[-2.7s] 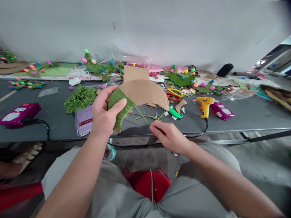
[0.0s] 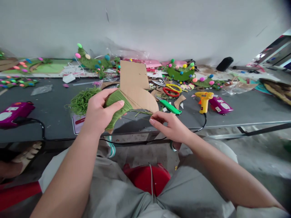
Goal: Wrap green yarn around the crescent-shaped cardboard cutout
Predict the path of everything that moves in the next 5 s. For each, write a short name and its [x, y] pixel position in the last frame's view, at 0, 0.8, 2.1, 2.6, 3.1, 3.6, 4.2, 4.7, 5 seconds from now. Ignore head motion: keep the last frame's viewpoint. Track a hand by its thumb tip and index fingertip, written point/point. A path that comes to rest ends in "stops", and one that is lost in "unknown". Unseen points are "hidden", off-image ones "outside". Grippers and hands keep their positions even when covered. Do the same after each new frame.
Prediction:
crescent cardboard cutout partly wrapped in green yarn: [133, 99] [156, 121] [151, 130] [152, 129] [152, 128] [139, 111] [135, 92] [157, 124] [155, 139]
loose bundle of green yarn: [85, 101] [85, 101] [85, 101] [85, 101] [85, 101] [99, 109] [122, 124] [111, 111] [125, 113]
left hand: [126, 102]/[124, 93] [142, 119]/[144, 108] [144, 129]/[149, 121] [145, 129]/[151, 119] [145, 127]/[151, 116] [133, 112]/[135, 101] [126, 100]/[119, 86] [144, 121]/[146, 110] [148, 135]/[152, 126]

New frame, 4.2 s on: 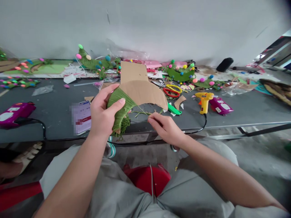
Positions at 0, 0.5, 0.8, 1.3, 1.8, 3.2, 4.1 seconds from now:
crescent cardboard cutout partly wrapped in green yarn: [135, 93] [157, 125] [155, 139] [153, 129] [153, 125] [131, 91] [130, 87]
loose bundle of green yarn: [123, 124] [111, 112] [125, 114] [126, 113] [127, 111] [152, 118] [155, 116]
left hand: [127, 100]/[120, 86] [144, 122]/[147, 110] [148, 135]/[152, 126] [147, 129]/[152, 119] [148, 124]/[149, 117] [124, 97]/[119, 88] [121, 95]/[116, 88]
right hand: [150, 121]/[150, 125] [157, 124]/[157, 127] [154, 118]/[153, 120] [155, 112]/[160, 116] [157, 109]/[162, 113] [150, 113]/[157, 119] [155, 109]/[161, 115]

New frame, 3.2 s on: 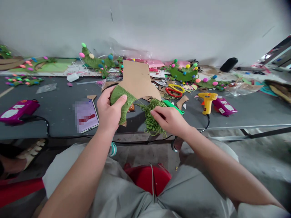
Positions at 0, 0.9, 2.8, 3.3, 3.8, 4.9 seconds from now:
crescent cardboard cutout partly wrapped in green yarn: [134, 90] [134, 86] hidden hidden [98, 65] [163, 124]
loose bundle of green yarn: [155, 117] [157, 116] [159, 111] [160, 111] [160, 112] [164, 103]
right hand: [153, 113]/[159, 119] [157, 108]/[164, 115] [163, 113]/[160, 113] [164, 114]/[160, 112] [156, 116]/[156, 109] unknown

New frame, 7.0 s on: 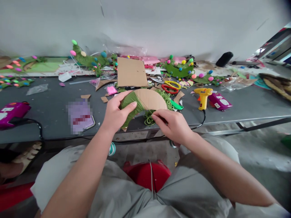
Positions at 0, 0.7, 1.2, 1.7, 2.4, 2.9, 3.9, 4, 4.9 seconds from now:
crescent cardboard cutout partly wrapped in green yarn: [145, 99] [145, 93] [154, 135] [152, 126] [144, 96] [152, 112] [168, 171] [168, 187] [143, 203]
loose bundle of green yarn: [160, 103] [160, 103] [160, 103] [160, 103] [150, 118] [152, 113] [156, 106] [156, 105] hidden
left hand: [138, 104]/[136, 94] [134, 100]/[131, 90] [149, 132]/[152, 123] [147, 124]/[149, 114] [136, 102]/[132, 91] [139, 110]/[141, 100] [153, 169]/[164, 155] [151, 185]/[165, 168] [124, 215]/[141, 211]

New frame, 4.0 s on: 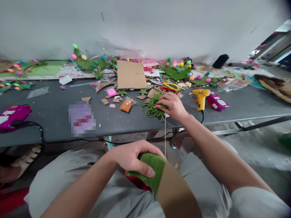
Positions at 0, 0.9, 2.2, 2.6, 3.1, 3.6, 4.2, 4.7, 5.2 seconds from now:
crescent cardboard cutout partly wrapped in green yarn: [169, 185] [146, 200] [155, 143] [155, 140] [156, 135] [145, 108] [145, 96] [158, 124] [157, 137]
loose bundle of green yarn: [156, 106] hidden [172, 86] stops
left hand: [152, 183]/[166, 167] [128, 212]/[143, 208] [145, 142]/[151, 133] [146, 138]/[152, 129] [148, 135]/[152, 127] [143, 114]/[141, 109] [138, 108]/[135, 102] [146, 124]/[149, 115] [150, 136]/[154, 125]

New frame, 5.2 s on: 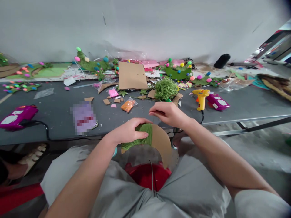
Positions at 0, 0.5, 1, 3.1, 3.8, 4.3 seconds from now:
crescent cardboard cutout partly wrapped in green yarn: [156, 136] [153, 125] [137, 95] [152, 120] [152, 135] [150, 132]
loose bundle of green yarn: [166, 90] [166, 90] [166, 90] [166, 90] [166, 90] [162, 102]
left hand: [148, 135]/[153, 124] [148, 125]/[150, 118] [132, 106]/[128, 96] [142, 112]/[141, 113] [151, 128]/[152, 125] [145, 123]/[146, 122]

